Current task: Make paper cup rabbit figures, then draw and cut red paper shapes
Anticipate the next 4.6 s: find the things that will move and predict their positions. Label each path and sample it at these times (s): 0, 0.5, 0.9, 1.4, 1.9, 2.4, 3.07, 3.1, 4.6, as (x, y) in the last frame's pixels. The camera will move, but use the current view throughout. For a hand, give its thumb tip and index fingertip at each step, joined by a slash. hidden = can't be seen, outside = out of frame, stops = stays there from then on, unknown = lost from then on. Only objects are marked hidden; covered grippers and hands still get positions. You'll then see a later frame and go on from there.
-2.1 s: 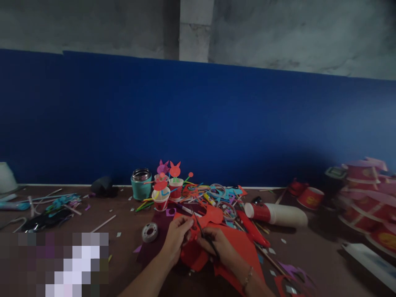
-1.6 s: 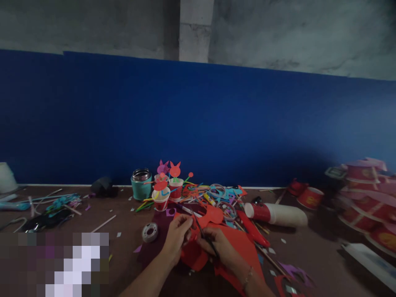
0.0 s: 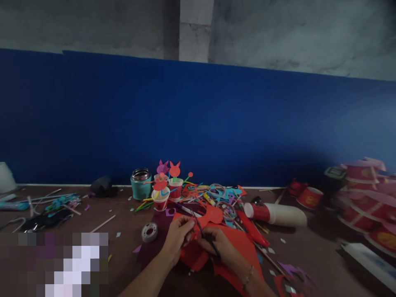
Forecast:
black-handled scissors: (204, 233) (204, 234) (204, 234) (204, 235) (215, 225) (221, 222) (208, 232) stops
red paper sheet: (198, 249) (198, 249) (198, 249) (198, 250) (202, 247) (208, 243) (199, 244) stops
left hand: (196, 220)/(193, 225) (196, 221)/(192, 226) (196, 221)/(192, 226) (195, 222)/(191, 227) (197, 232)/(195, 230) (197, 227)/(197, 220) (192, 210)/(188, 217) (193, 211)/(189, 217) (199, 215)/(194, 222)
right hand: (195, 240)/(202, 246) (195, 241)/(203, 246) (196, 240)/(203, 247) (197, 244)/(204, 248) (205, 228)/(211, 233) (211, 218)/(215, 226) (200, 235)/(202, 239) stops

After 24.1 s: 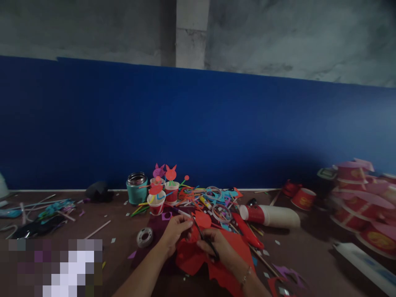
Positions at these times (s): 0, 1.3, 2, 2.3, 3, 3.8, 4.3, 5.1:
black-handled scissors: (202, 236) (202, 236) (202, 237) (202, 237) hidden (217, 223) (208, 228) (208, 228)
red paper sheet: (196, 253) (196, 254) (197, 254) (197, 254) (201, 249) (200, 242) stops
left hand: (195, 221)/(190, 225) (195, 223)/(193, 228) (194, 224)/(192, 227) (194, 224)/(192, 228) (192, 237)/(189, 240) (195, 206)/(191, 214) (201, 217)/(196, 225) (200, 218)/(196, 227)

